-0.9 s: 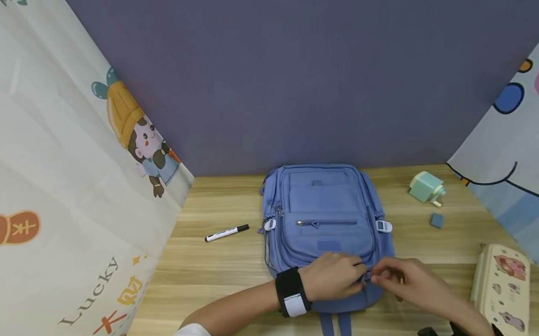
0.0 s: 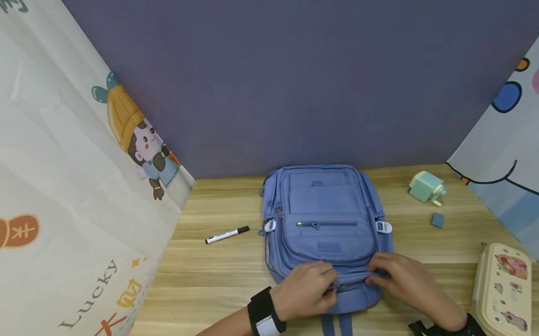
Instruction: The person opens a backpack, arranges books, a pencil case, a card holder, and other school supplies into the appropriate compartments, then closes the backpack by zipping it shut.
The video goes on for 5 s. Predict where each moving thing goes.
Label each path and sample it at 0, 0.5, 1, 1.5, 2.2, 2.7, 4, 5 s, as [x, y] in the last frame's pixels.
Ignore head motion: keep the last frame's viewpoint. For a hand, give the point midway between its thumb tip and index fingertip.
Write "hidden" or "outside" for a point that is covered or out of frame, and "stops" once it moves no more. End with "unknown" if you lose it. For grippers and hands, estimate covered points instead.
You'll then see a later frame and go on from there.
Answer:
left hand: [335, 293] [311, 293] [319, 290] [305, 291] [271, 278] [264, 259] [264, 223] [278, 216]
right hand: [372, 284] [366, 287] [332, 286] [332, 290] [335, 292] [335, 293] [334, 295] [281, 206]

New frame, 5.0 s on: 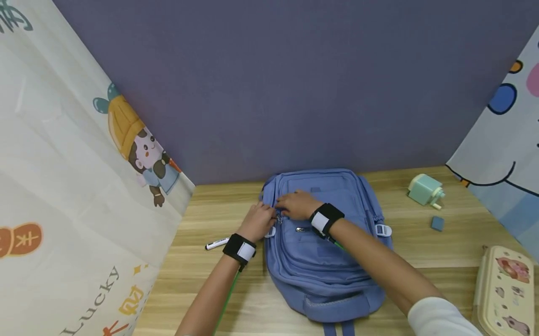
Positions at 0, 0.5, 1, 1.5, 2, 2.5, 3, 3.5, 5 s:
left hand: [277, 220] [277, 217] [277, 227] [279, 237] [277, 250] [277, 262] [277, 261] [275, 255] [283, 254]
right hand: [280, 211] [280, 212] [280, 212] [280, 212] [280, 212] [279, 211] [280, 211] [275, 246] [292, 264]

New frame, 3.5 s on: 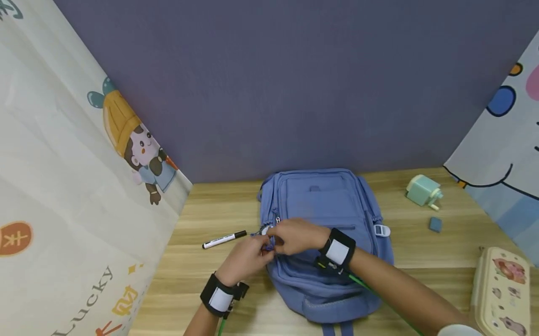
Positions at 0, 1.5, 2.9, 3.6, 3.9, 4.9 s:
left hand: [274, 255] [282, 254] [282, 257] [279, 258] [279, 258] [286, 260]
right hand: [274, 246] [291, 264] [297, 268] [302, 280] [306, 280] [320, 281]

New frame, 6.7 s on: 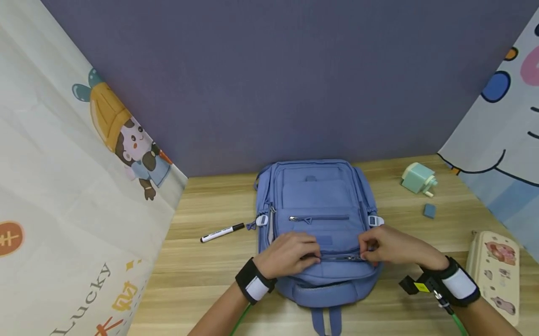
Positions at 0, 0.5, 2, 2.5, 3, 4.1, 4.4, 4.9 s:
cream cartoon pencil case: [497, 277] [497, 277] [497, 277] [493, 275] [442, 262] [341, 237] [339, 226] hidden
left hand: [322, 263] [322, 263] [327, 247] [331, 208] [334, 177] [341, 187] [342, 196] [345, 209]
right hand: [367, 261] [383, 253] [427, 227] [467, 256] unknown

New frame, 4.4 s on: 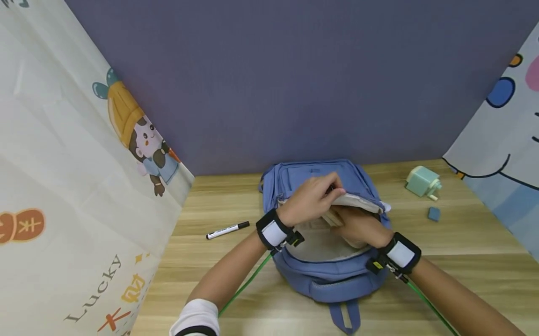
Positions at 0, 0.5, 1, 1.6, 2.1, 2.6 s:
blue backpack: [327, 231] [326, 231] [327, 231] [327, 228] [335, 221] [340, 202]
cream cartoon pencil case: [344, 224] hidden hidden [356, 217] stops
left hand: [348, 194] [351, 206] [348, 204] [346, 205] [350, 200] [354, 184]

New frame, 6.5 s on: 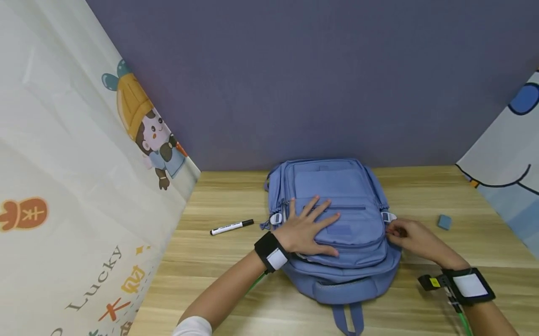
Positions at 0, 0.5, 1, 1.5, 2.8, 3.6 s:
right hand: [393, 239] [400, 260] [386, 279] [358, 283] [353, 275] [326, 273]

